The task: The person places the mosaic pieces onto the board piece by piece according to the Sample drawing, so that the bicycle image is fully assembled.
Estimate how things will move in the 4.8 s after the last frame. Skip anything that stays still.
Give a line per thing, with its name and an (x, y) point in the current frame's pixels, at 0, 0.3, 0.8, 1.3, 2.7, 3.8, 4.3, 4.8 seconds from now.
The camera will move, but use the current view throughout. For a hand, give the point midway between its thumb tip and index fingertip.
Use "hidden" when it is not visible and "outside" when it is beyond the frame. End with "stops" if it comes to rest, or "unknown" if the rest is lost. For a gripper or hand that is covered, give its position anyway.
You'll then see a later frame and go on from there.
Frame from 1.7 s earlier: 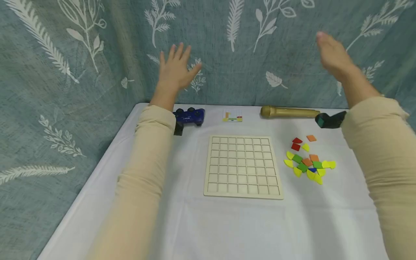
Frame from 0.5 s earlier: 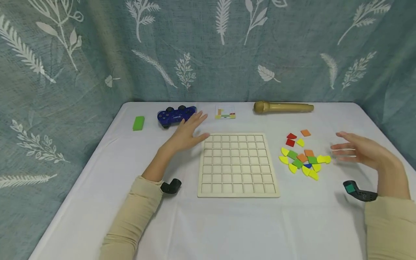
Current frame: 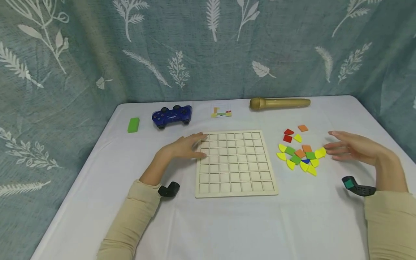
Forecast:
yellow quarter-circle tile: (322, 151) (318, 148) (316, 147) (315, 144) (313, 142) (281, 134) (254, 144) (236, 148)
right hand: (317, 134) (312, 135) (304, 139) (301, 139) (297, 138) (269, 133) (245, 143) (227, 146)

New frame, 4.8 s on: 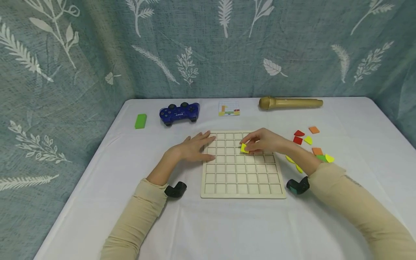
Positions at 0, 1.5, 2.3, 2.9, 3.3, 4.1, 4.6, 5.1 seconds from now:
yellow quarter-circle tile: (244, 148) (229, 151) stops
right hand: (234, 146) (221, 145) (249, 130) (294, 124) (306, 131) (303, 137) (299, 143) (299, 148)

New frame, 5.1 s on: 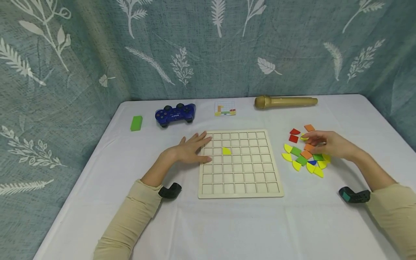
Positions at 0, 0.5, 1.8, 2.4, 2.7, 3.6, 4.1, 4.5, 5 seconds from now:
orange square tile: (309, 147) (311, 144) (261, 142) (234, 145) (227, 146) (220, 150) (217, 151) stops
right hand: (295, 144) (296, 143) (251, 140) (225, 143) (219, 144) (211, 145) (208, 142) (209, 141) (228, 135)

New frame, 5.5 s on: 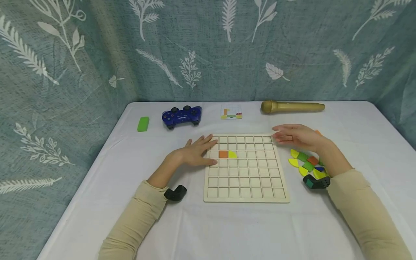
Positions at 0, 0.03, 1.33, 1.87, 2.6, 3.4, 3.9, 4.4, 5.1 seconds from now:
orange square tile: (318, 132) (318, 132) (316, 134) (316, 133) (324, 129) (297, 141) (275, 150) (256, 156) (234, 161)
right hand: (266, 129) (268, 128) (303, 125) (300, 129) (307, 127) (285, 140) (265, 148) (248, 154) (227, 157)

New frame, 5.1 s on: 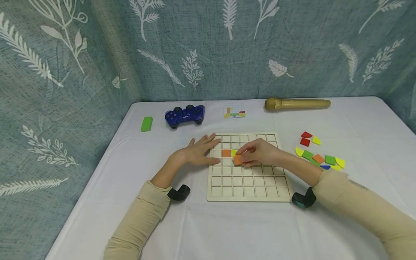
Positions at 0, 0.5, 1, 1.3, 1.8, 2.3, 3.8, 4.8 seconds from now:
orange square tile: (238, 160) (233, 160) (228, 161) stops
right hand: (230, 156) (225, 156) (221, 158) (219, 156) (220, 153) (226, 154) (302, 145) (298, 151)

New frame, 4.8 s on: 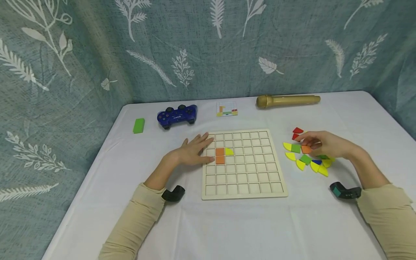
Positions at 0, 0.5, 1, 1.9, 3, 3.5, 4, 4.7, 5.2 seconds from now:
orange square tile: (306, 149) (308, 149) (305, 142) (281, 146) (237, 164) (223, 167) (220, 167) stops
right hand: (290, 147) (290, 148) (291, 139) (271, 145) (230, 160) (216, 164) (213, 164) (216, 159) (225, 160)

